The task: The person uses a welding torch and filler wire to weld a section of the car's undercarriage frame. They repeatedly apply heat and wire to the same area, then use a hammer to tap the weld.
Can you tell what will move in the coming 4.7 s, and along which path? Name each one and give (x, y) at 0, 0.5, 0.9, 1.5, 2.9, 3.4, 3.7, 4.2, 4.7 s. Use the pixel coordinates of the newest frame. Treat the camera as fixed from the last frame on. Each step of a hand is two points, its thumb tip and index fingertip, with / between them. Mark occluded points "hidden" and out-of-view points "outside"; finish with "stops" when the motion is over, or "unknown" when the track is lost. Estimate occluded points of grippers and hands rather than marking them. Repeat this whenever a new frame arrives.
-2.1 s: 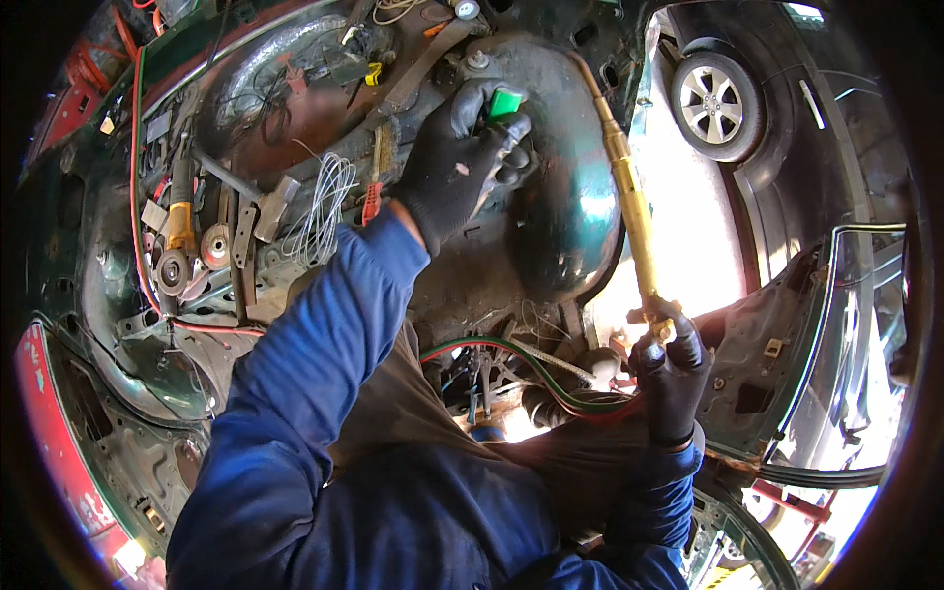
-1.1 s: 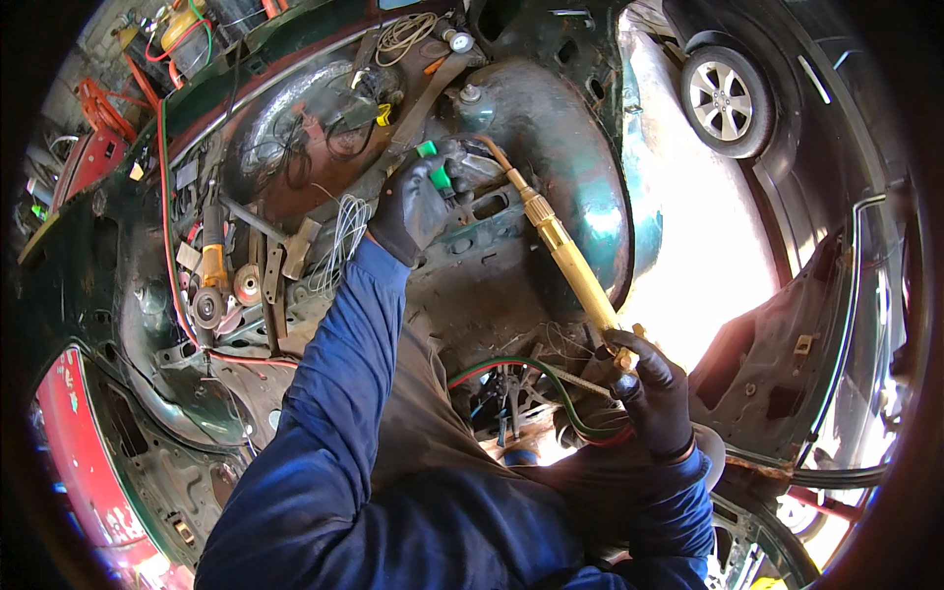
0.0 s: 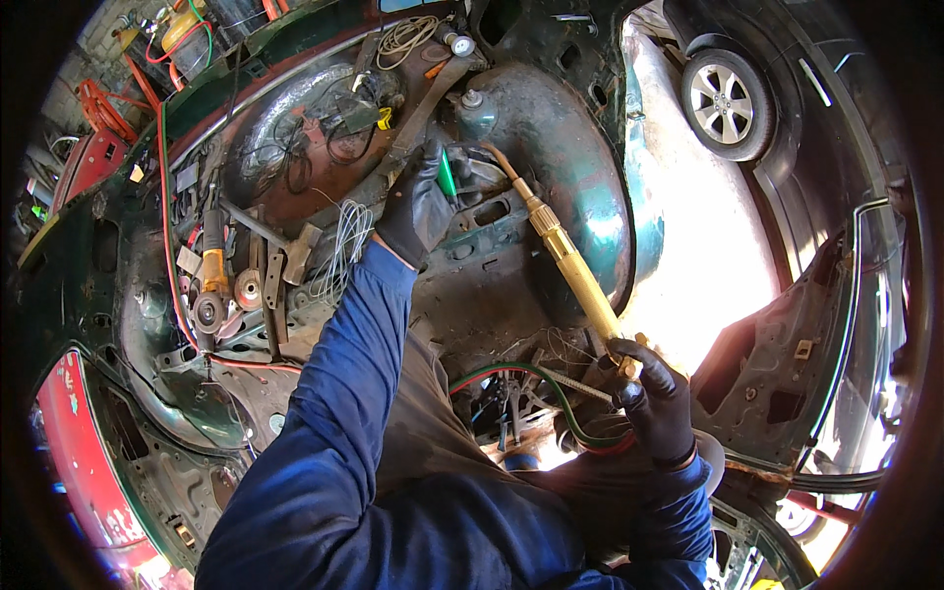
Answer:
brass welding torch: (559, 246) (584, 239) (583, 240) (573, 251) (589, 232) (637, 202) (631, 204) (657, 198) (636, 194)
green lighter: (445, 174) (446, 162) (463, 171) (442, 173) hidden (620, 251) (616, 248) hidden hidden
left hand: (426, 144)/(451, 152) (432, 161)/(443, 145) (451, 160)/(455, 152) (423, 149)/(453, 145) (594, 254)/(592, 270) (655, 262)/(643, 258) (648, 262)/(639, 255) (657, 282)/(646, 260) (651, 254)/(642, 234)
right hand: (623, 385)/(612, 346) (639, 379)/(625, 343) (637, 377)/(627, 339) (632, 377)/(616, 345) (625, 362)/(626, 328) (647, 368)/(655, 337) (643, 376)/(665, 331) (716, 383)/(736, 343) (699, 335)/(703, 309)

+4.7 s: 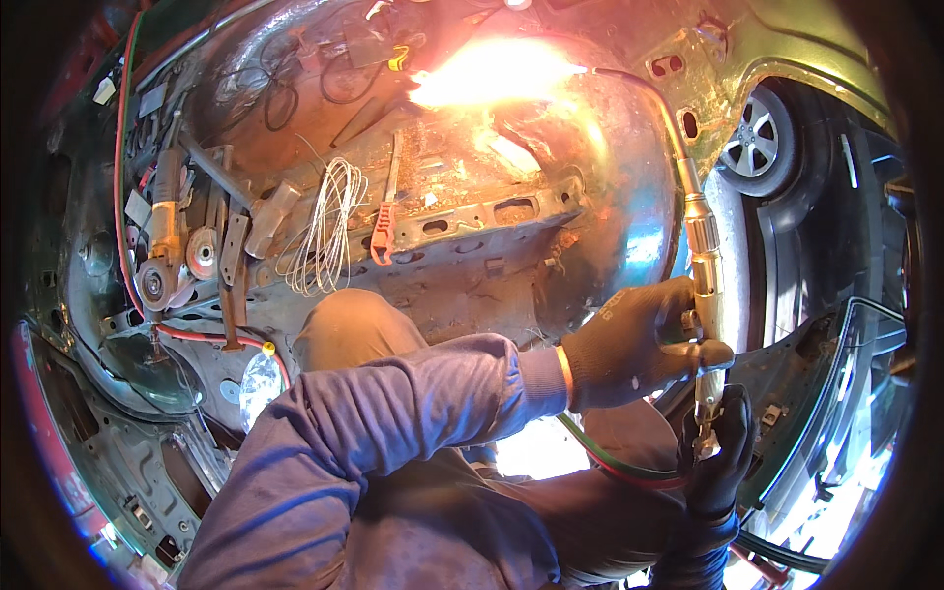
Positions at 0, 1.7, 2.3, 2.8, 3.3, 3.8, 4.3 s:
left hand: (717, 358)/(708, 323) (700, 424)/(729, 397) (695, 417)/(728, 392) (689, 418)/(714, 394) (700, 415)/(717, 400) stops
right hand: (711, 417)/(723, 394) (717, 410)/(724, 380) (727, 401)/(725, 376) (717, 401)/(717, 380) (722, 398)/(719, 375) (728, 398)/(720, 376) (733, 401)/(720, 374)

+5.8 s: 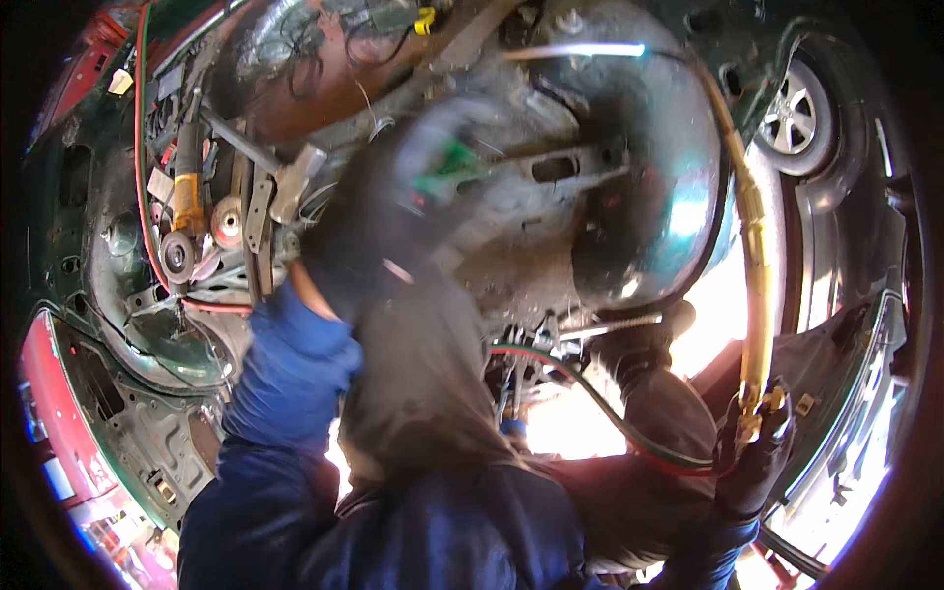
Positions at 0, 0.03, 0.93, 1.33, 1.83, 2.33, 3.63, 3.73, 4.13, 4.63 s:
brass welding torch: (755, 243) (757, 237) (723, 274) (739, 256) (682, 263) (649, 239) (603, 211) stops
green lighter: (450, 158) (388, 173) (516, 313) stops
coil of silver filler wire: (351, 183) (351, 183) (351, 183) (361, 156) (352, 154) (430, 201) (499, 194) stops
left hand: (515, 209)/(509, 144) (445, 176)/(434, 125) (527, 297)/(541, 278) (377, 182)/(361, 129) (356, 180)/(340, 125) (407, 188)/(446, 185) (499, 202)/(505, 188) (500, 202)/(505, 189) (493, 214)/(505, 189) (500, 203)/(509, 188)
right hand: (748, 407)/(788, 368) (751, 408)/(793, 369) (733, 449)/(709, 417) (729, 452)/(721, 417) (655, 438)/(670, 393) (627, 436)/(656, 376) (623, 324)/(630, 300) (620, 327)/(629, 302) (608, 336)/(639, 294) (633, 317)/(631, 297)

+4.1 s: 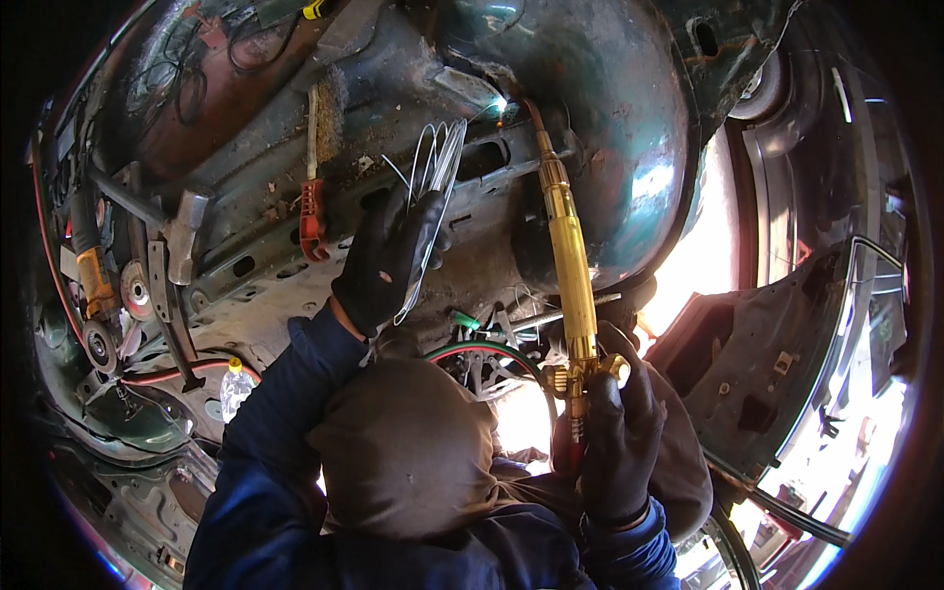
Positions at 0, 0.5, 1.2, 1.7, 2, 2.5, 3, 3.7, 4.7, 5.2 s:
left hand: (423, 232)/(433, 200) (428, 224)/(438, 198) (431, 217)/(438, 191) (429, 218)/(434, 184) (429, 216)/(433, 184) (432, 207)/(441, 189) (431, 209)/(438, 188) (428, 211)/(440, 190) (430, 208)/(440, 201) (424, 204)/(440, 199)
right hand: (580, 391)/(613, 328) (610, 367)/(602, 326) (607, 368)/(600, 330) (603, 367)/(604, 324) (606, 367)/(606, 323) (607, 367)/(604, 325) (607, 365)/(601, 324) (606, 368)/(601, 327) (613, 364)/(601, 324) (610, 361)/(600, 323)

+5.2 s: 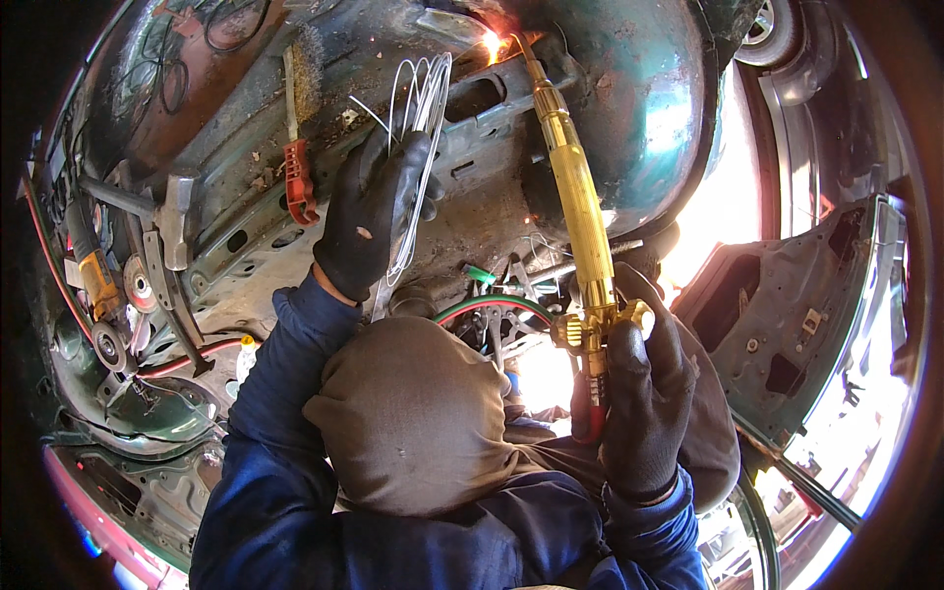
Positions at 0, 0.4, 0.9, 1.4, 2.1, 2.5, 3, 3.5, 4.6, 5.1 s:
brass welding torch: (569, 168) (569, 167) (571, 168) (571, 167) (571, 168) (572, 168) (624, 173) (641, 183) (692, 193) (699, 199)
coil of silver filler wire: (416, 152) (414, 152) (418, 153) (418, 152) (415, 152) (416, 151) (400, 156) (405, 161) (400, 126) (401, 128)
left hand: (410, 149)/(431, 143) (411, 158)/(427, 141) (417, 156)/(431, 144) (416, 154)/(431, 153) (415, 154)/(428, 152) (413, 145)/(432, 147) (393, 154)/(408, 136) (422, 176)/(409, 143) (415, 143)/(387, 103) (402, 147)/(375, 110)
right hand: (632, 316)/(620, 271) (635, 316)/(616, 274) (635, 320)/(622, 271) (632, 318)/(618, 272) (633, 319)/(619, 273) (632, 325)/(615, 275) (680, 443)/(654, 337) (655, 528)/(652, 377) (725, 482)/(674, 380) (732, 479)/(671, 379)

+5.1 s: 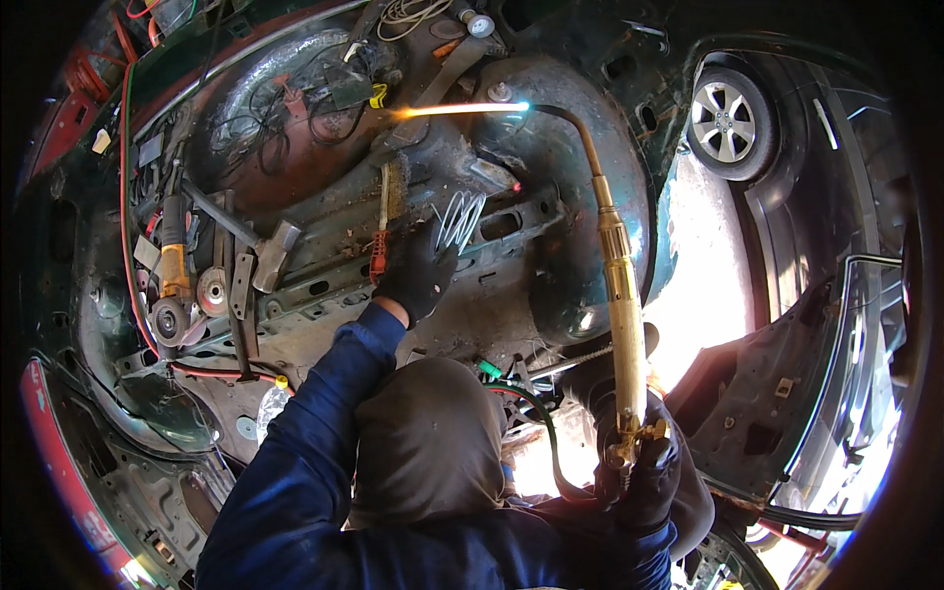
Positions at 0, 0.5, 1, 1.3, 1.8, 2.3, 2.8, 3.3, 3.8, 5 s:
brass welding torch: (621, 273) (624, 270) (627, 276) (627, 275) (624, 287) (629, 296) (629, 294) (628, 293) (627, 295) (573, 274)
coil of silver filler wire: (451, 239) (439, 247) (435, 268) (435, 268) (435, 268) (435, 268) (435, 268) (435, 268) (435, 268) (450, 252)
left hand: (452, 251)/(436, 223) (429, 266)/(408, 218) (591, 518)/(647, 461) (602, 504)/(652, 468) (616, 506)/(667, 473) (610, 500)/(660, 481) (617, 505)/(663, 478) (618, 510)/(670, 479) (611, 512)/(663, 474) (443, 257)/(447, 246)
right hand: (672, 442)/(624, 400) (671, 443)/(627, 392) (678, 447)/(623, 401) (679, 450)/(637, 404) (670, 461)/(628, 408) (674, 463)/(627, 408) (672, 457)/(629, 404) (668, 458)/(628, 406) (667, 457)/(626, 407) (611, 385)/(606, 361)

